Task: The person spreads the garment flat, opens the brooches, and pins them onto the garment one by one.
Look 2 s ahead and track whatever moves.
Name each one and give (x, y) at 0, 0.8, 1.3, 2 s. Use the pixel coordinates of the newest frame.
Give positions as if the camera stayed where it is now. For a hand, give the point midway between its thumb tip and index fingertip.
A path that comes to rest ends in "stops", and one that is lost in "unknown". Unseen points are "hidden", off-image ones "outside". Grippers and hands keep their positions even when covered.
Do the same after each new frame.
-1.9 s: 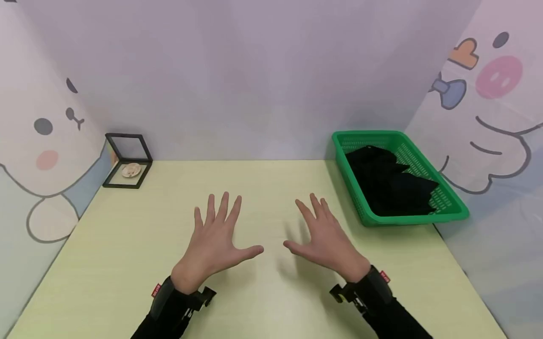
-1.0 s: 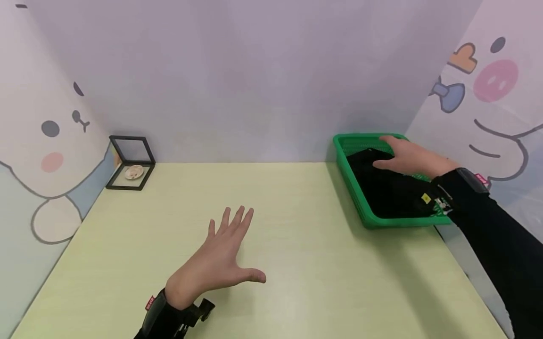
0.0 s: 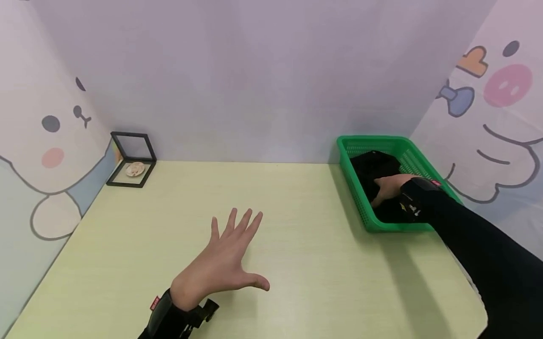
right hand: (373, 193) (378, 192) (390, 181) unknown

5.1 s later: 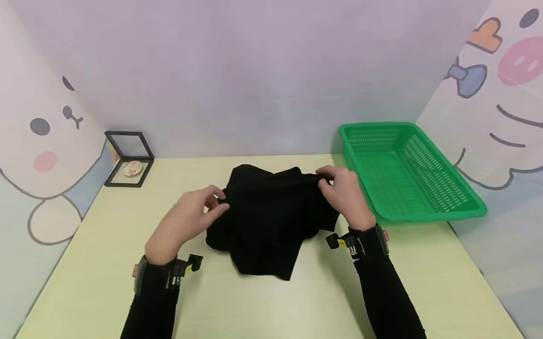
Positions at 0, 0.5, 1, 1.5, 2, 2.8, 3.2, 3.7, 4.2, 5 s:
black button-up shirt: (268, 218) (269, 221) (275, 213) (272, 216) (263, 214) (272, 209) (276, 213) (271, 216) (270, 221) (268, 231)
left hand: (230, 203) (263, 210) (243, 211) (230, 206) (195, 184) (220, 199) (217, 188) (248, 209) (280, 234) (246, 217)
right hand: (322, 175) (274, 199) (327, 164) (322, 170) (288, 212) (327, 168) (325, 180) (293, 212) (286, 203) (284, 239)

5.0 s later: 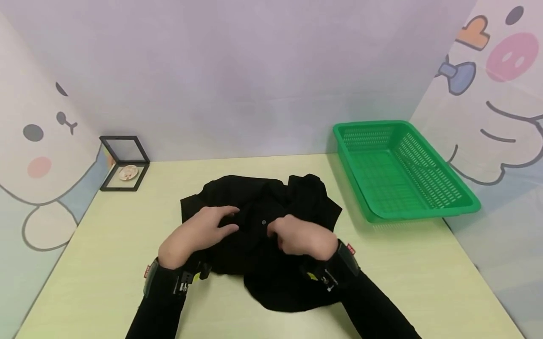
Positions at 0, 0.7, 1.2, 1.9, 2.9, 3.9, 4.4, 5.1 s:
black button-up shirt: (264, 232) (271, 238) (269, 240) (268, 241) (259, 246) (256, 247) (252, 245) (251, 242)
left hand: (241, 218) (267, 239) (256, 239) (252, 232) (259, 236) (248, 235) (237, 226) (221, 215)
right hand: (279, 239) (305, 204) (306, 217) (303, 218) (268, 220) (314, 203) (315, 184) (285, 219)

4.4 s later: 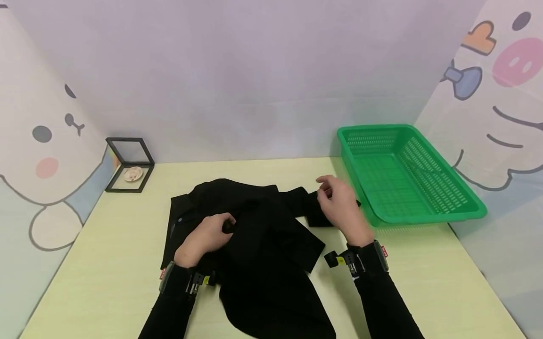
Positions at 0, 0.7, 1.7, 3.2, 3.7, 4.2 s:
black button-up shirt: (255, 248) (255, 245) (253, 246) (242, 245) stops
left hand: (240, 228) (225, 217) (262, 249) (228, 234) (219, 228) (198, 219)
right hand: (319, 187) (289, 222) (269, 261) (279, 254) unknown

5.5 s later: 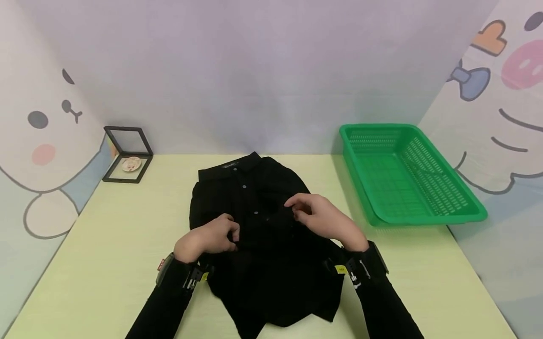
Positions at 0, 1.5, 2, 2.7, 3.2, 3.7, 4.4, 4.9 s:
black button-up shirt: (261, 240) (262, 238) (265, 237) (259, 228) stops
left hand: (239, 247) (242, 225) (263, 254) (233, 226) (241, 235) (239, 240) (239, 242) (235, 242)
right hand: (295, 210) (294, 206) (290, 235) (322, 216) (314, 217) (301, 233) (297, 238) (302, 237)

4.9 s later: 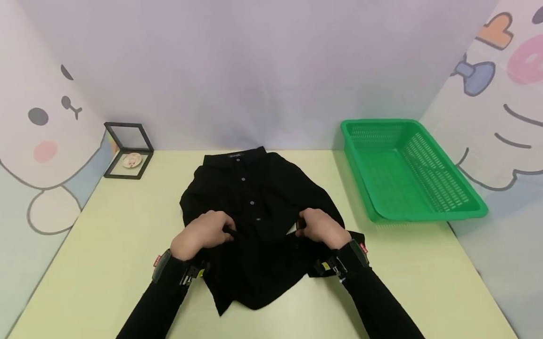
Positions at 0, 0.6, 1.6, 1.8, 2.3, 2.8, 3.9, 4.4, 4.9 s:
black button-up shirt: (258, 226) (257, 225) (263, 218) (262, 218) (262, 217) (258, 215) (259, 209) stops
left hand: (236, 238) (225, 236) (250, 241) (244, 234) (224, 223) (221, 206) (218, 217) (163, 208) (190, 204)
right hand: (303, 233) (311, 247) (294, 249) (300, 246) (328, 211) (287, 225) (292, 213) (302, 211) (295, 219)

